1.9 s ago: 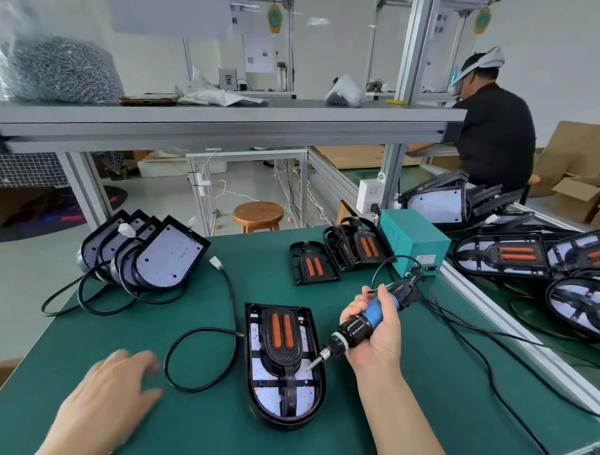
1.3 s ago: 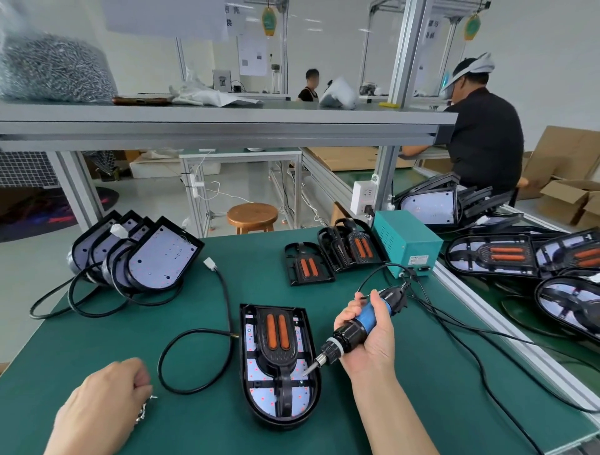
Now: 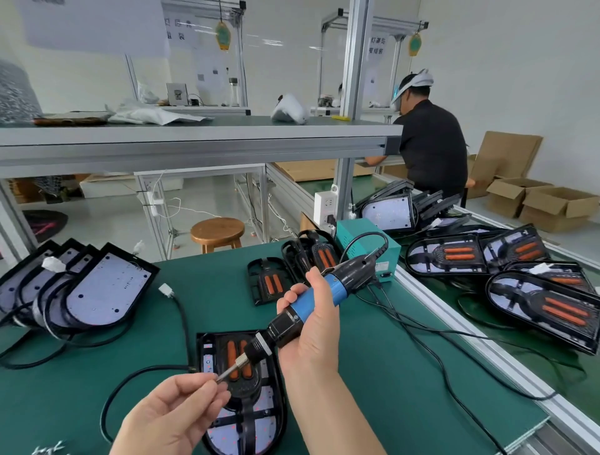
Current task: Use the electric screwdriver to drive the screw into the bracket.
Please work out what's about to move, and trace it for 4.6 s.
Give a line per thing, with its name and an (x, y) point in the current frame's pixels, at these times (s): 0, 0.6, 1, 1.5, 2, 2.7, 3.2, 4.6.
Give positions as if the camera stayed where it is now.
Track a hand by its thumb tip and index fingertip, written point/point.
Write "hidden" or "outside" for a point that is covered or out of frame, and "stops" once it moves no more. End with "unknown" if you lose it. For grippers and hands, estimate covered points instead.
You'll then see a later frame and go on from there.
blue and black electric screwdriver: (298, 314) (305, 320) (309, 318) (311, 315) (301, 310) (279, 298) (270, 295) (226, 315)
assembled device with orange-striped bracket: (244, 394) (244, 394) (244, 394) (238, 386) (241, 386) (240, 385) (243, 397) (235, 403)
small silver screw: (217, 381) (227, 377) (223, 382) (225, 383) (225, 397) (218, 399) (223, 393) hidden
left hand: (215, 394)/(217, 387) (225, 388)/(240, 382) (238, 389)/(249, 372) (198, 340)/(196, 357) (232, 361)/(215, 359) (226, 358)/(213, 354) (222, 363)/(212, 353) (210, 359)/(206, 363)
right hand: (302, 271)/(306, 275) (305, 282)/(309, 289) (307, 284)/(311, 291) (309, 277)/(312, 284) (298, 272)/(304, 275) (268, 264)/(276, 267) (255, 260)/(263, 262) (191, 313)/(206, 314)

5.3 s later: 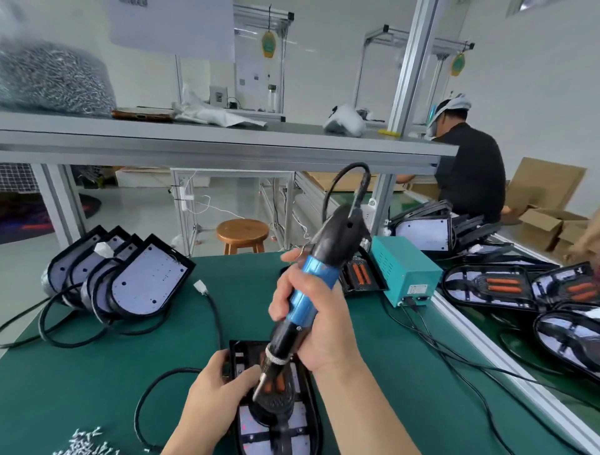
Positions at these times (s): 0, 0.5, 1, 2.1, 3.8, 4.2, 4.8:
blue and black electric screwdriver: (305, 302) (357, 340) (352, 346) (347, 350) hidden hidden (352, 277)
small silver screw: hidden hidden hidden hidden (280, 363) (280, 359) (270, 339)
right hand: (282, 276)/(281, 263) (365, 303)/(347, 306) (359, 307)/(342, 312) (356, 309)/(341, 316) unknown

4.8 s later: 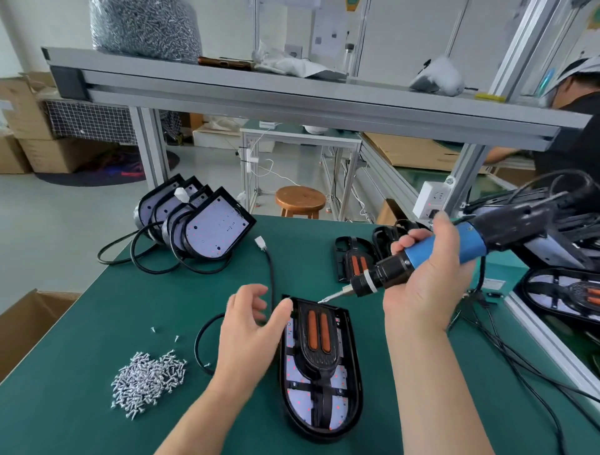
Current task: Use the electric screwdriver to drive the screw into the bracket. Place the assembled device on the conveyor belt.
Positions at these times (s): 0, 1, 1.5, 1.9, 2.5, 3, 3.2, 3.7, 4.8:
blue and black electric screwdriver: (424, 253) (334, 234) (321, 233) (300, 233) (391, 216) (415, 334) (412, 331) (436, 350) (436, 350)
assembled device with orange-striped bracket: (320, 366) (315, 361) (316, 362) (313, 365) (317, 364) (318, 363) (318, 362) (314, 360) (326, 348)
small silver screw: (322, 301) (287, 309) (284, 311) (282, 310) hidden hidden hidden hidden hidden
left hand: (286, 301)/(273, 289) (307, 325)/(294, 309) (307, 325)/(295, 314) (305, 325)/(292, 323) (311, 325)/(295, 323) (311, 320)/(280, 313) (316, 315)/(276, 312) (314, 319)/(292, 321) (333, 293)/(331, 298)
right hand: (432, 214)/(424, 227) (324, 210)/(334, 215) (308, 214)/(318, 220) (286, 215)/(295, 216) (383, 180)/(394, 188) (406, 312)/(423, 314) (399, 323)/(439, 309) (338, 326)/(350, 318) (332, 327)/(321, 314)

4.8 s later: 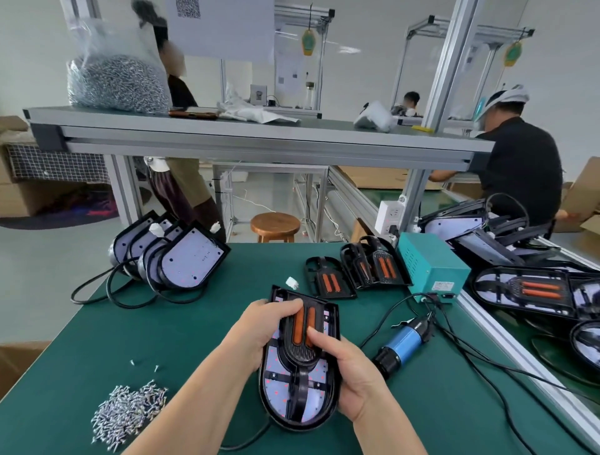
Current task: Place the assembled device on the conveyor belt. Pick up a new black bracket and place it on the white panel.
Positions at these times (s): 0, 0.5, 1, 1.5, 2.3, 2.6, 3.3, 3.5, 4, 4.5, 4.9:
assembled device with orange-striped bracket: (300, 358) (377, 317) (583, 283) (599, 311) (557, 310) (537, 318) stops
white panel in black housing with cable: (191, 257) (191, 257) (191, 257) (191, 257) (191, 257) (191, 257) (191, 257) (191, 257) (191, 257) (198, 258) (208, 262)
white panel in black housing with cable: (162, 252) (162, 252) (162, 252) (162, 252) (162, 252) (162, 252) (162, 252) (162, 252) (162, 252) (163, 245) (176, 244)
white panel in black housing with cable: (146, 245) (146, 245) (146, 245) (146, 245) (146, 245) (146, 245) (146, 245) (146, 245) (146, 245) (147, 236) (159, 239)
white panel in black housing with cable: (128, 240) (128, 240) (128, 240) (128, 240) (128, 240) (128, 240) (128, 240) (128, 240) (132, 230) (135, 236) (146, 241)
left hand: (303, 307)/(302, 313) (343, 264)/(350, 263) (319, 326)/(321, 326) (331, 336)/(325, 326) (329, 333)/(319, 322) (331, 332)/(319, 320) (292, 320)/(299, 315) (260, 303)/(267, 299) (153, 240)/(144, 235) (129, 239)/(116, 240) (135, 257)/(139, 251)
right hand: (303, 337)/(294, 327) (377, 299)/(366, 282) (544, 282)/(540, 274) (585, 311)/outside (590, 321)/outside (595, 324)/outside (297, 312)/(306, 302) (287, 317)/(295, 302) (242, 303)/(249, 285) (177, 288)/(179, 268) (177, 289)/(180, 283)

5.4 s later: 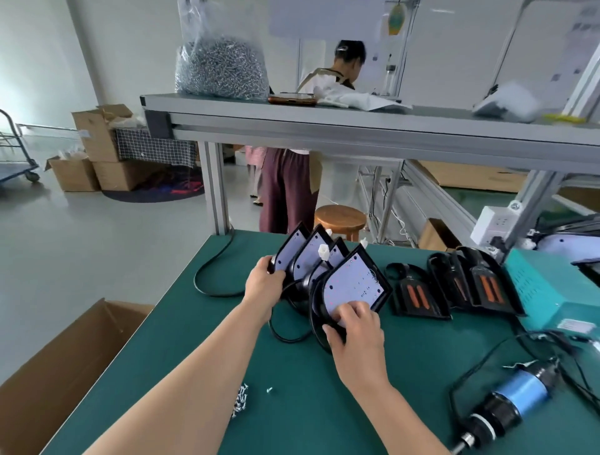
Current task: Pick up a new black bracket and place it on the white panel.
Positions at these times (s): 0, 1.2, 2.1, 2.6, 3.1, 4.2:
white panel in black housing with cable: (354, 286) (397, 340) (382, 418) (375, 401) (371, 404) (378, 414)
white panel in black housing with cable: (328, 265) (334, 284) stops
black bracket with orange stripes: (416, 292) (416, 292) (416, 292) (416, 292) (412, 291) (389, 363)
left hand: (279, 270)/(283, 258) (295, 373)/(299, 342) (291, 352)/(288, 333) (345, 396)/(340, 337) (340, 399)/(343, 336) (337, 366)/(345, 337)
right hand: (326, 325)/(332, 322) (391, 405)/(397, 393) outside outside (441, 322)/(427, 308) (432, 382)/(402, 328)

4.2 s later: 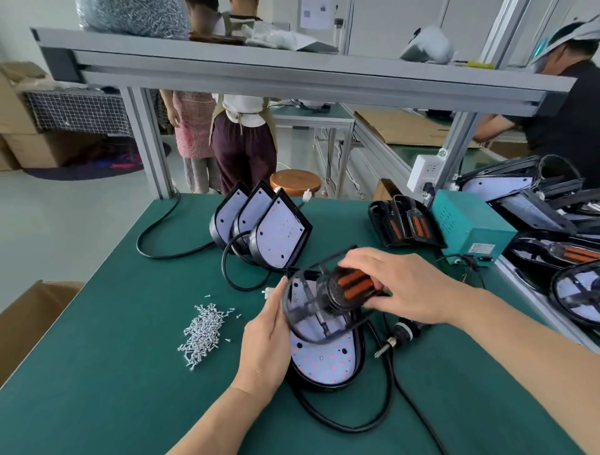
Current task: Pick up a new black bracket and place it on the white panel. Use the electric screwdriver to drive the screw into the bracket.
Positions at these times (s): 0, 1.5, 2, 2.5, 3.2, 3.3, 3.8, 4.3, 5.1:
blue and black electric screwdriver: (411, 327) (411, 327) (434, 308) (434, 297) (369, 272) (370, 270) (448, 235) (402, 264) (398, 261)
white panel in black housing with cable: (323, 338) (317, 324) (322, 330) stops
black bracket with orange stripes: (333, 296) (322, 306) (323, 317) stops
left hand: (283, 300)/(290, 275) (304, 312)/(313, 281) (304, 312)/(310, 286) (303, 315)/(311, 291) (303, 305)/(308, 284) (303, 307)/(307, 282) (297, 304)/(307, 286) (299, 299)/(301, 272) (256, 296)/(245, 278)
right hand: (365, 302)/(339, 260) (303, 317)/(318, 278) (415, 296)/(452, 300) (415, 299)/(425, 301) (371, 247)/(353, 254) (372, 247)/(355, 252) (462, 198)/(442, 197) (404, 235)/(384, 232) (405, 233)/(375, 234)

